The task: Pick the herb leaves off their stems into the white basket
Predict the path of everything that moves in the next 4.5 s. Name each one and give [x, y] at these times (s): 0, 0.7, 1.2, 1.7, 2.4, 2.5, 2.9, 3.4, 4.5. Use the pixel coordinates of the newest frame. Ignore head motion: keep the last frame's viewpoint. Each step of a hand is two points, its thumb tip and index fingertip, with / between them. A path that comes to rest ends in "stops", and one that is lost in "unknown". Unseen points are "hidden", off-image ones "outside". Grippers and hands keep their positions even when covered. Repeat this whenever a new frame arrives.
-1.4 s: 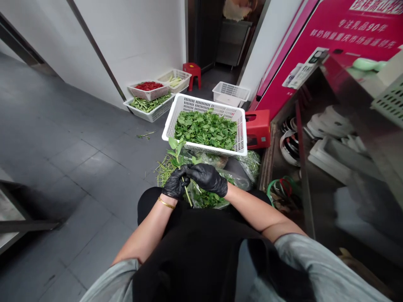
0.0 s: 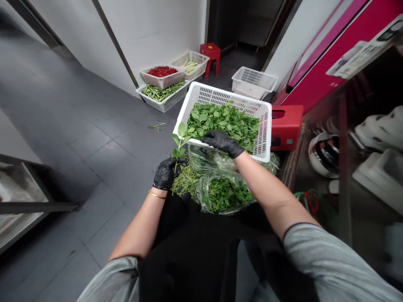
long leafy herb stem: [178, 151] [180, 183] [191, 185] [187, 184] [193, 182] [194, 181] [185, 194] [186, 191] hidden
left hand: [182, 167]/[182, 162] [184, 165]/[189, 168] [184, 169]/[185, 169] [192, 180]/[188, 178] [195, 182]/[183, 161] [193, 181]/[186, 164] [191, 175]/[188, 175] [203, 178]/[199, 180] [191, 154]/[191, 151]
right hand: [201, 140]/[202, 138] [182, 186]/[183, 187] [190, 201]/[190, 198] [197, 176]/[194, 175] [189, 183]/[192, 182] [190, 184]/[193, 183] [188, 191]/[188, 192] [203, 175]/[197, 175] [236, 115]/[239, 108]

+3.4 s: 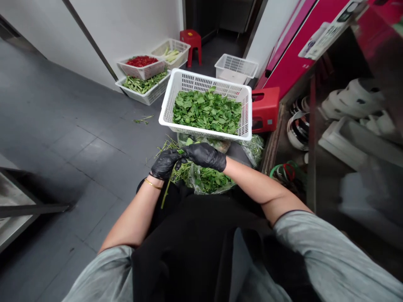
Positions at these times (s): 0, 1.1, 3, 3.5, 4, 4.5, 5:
bunch of leafy herb sprigs: hidden hidden hidden [229, 162] [220, 170] [198, 152] [205, 141]
left hand: [187, 153]/[185, 156] [178, 139]/[177, 136] unknown
right hand: [189, 153]/[183, 154] [216, 98]/[219, 91] unknown

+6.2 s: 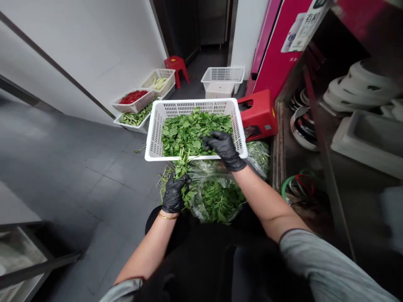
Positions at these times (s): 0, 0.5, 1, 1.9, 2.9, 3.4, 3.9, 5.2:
bunch of leafy herb sprigs: [183, 168] [177, 177] [161, 185] [161, 193] [165, 192] [157, 194] [159, 194] [157, 197]
left hand: [190, 176]/[185, 173] [185, 183]/[179, 175] [159, 185]/[163, 183] [162, 192]/[162, 183] [171, 195]/[167, 189] [172, 194]/[168, 190] [172, 195]/[166, 191] [164, 195]/[161, 196]
right hand: [201, 135]/[199, 137] [173, 169]/[175, 167] [179, 172]/[176, 166] [167, 181]/[172, 177] [168, 182]/[173, 185] [161, 195]/[165, 188] [180, 180]/[184, 177] [194, 172]/[200, 172]

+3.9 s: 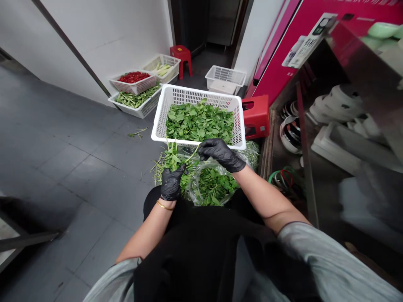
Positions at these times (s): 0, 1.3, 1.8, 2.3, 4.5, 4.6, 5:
bunch of leafy herb sprigs: [176, 163] [172, 166] [181, 168] [178, 167] [165, 169] [165, 168] [159, 162]
left hand: [186, 165]/[180, 163] [180, 164]/[175, 166] [187, 166]/[183, 165] [182, 166]/[179, 166] [167, 167]/[168, 166] [166, 166]/[167, 165] [172, 163]/[166, 159]
right hand: [199, 151]/[200, 150] [207, 149]/[211, 150] [181, 163]/[186, 163] [185, 160]/[186, 159] [179, 175]/[182, 178] [179, 170]/[184, 174] [172, 155]/[176, 158]

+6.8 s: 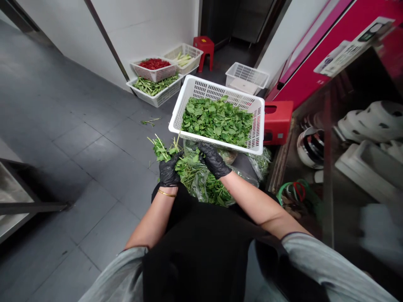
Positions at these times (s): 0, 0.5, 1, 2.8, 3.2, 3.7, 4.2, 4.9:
bunch of leafy herb sprigs: [167, 153] [169, 152] [174, 153] [175, 154] [168, 149] [180, 157] [182, 157] [189, 159]
left hand: [181, 154]/[176, 152] [185, 157]/[176, 152] [182, 158]/[178, 154] [181, 152]/[182, 154] [175, 151]/[172, 151] [186, 159]/[182, 153] [184, 165]/[176, 158] [191, 168]/[186, 159]
right hand: [197, 145]/[197, 149] [173, 150]/[177, 151] [180, 147]/[181, 150] [185, 157]/[191, 161] [216, 116]/[217, 113] [178, 154]/[183, 155] [197, 146]/[199, 144] [193, 148]/[195, 143]

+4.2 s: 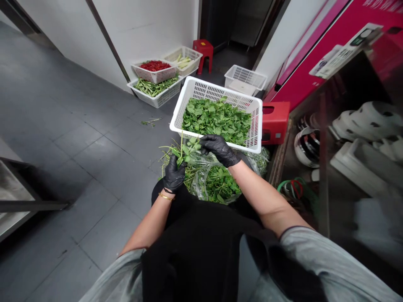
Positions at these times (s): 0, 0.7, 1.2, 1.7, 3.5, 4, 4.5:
bunch of leafy herb sprigs: [184, 154] [190, 156] [201, 161] [198, 158] hidden [178, 153] [173, 149]
left hand: [185, 162]/[178, 155] [192, 165]/[187, 156] [199, 173]/[195, 162] [190, 164]/[192, 160] unknown
right hand: [198, 143]/[200, 141] [195, 146]/[196, 141] [203, 152]/[198, 151] [208, 145]/[209, 144] [188, 154]/[185, 155] [188, 162]/[187, 164] [214, 124]/[210, 127]

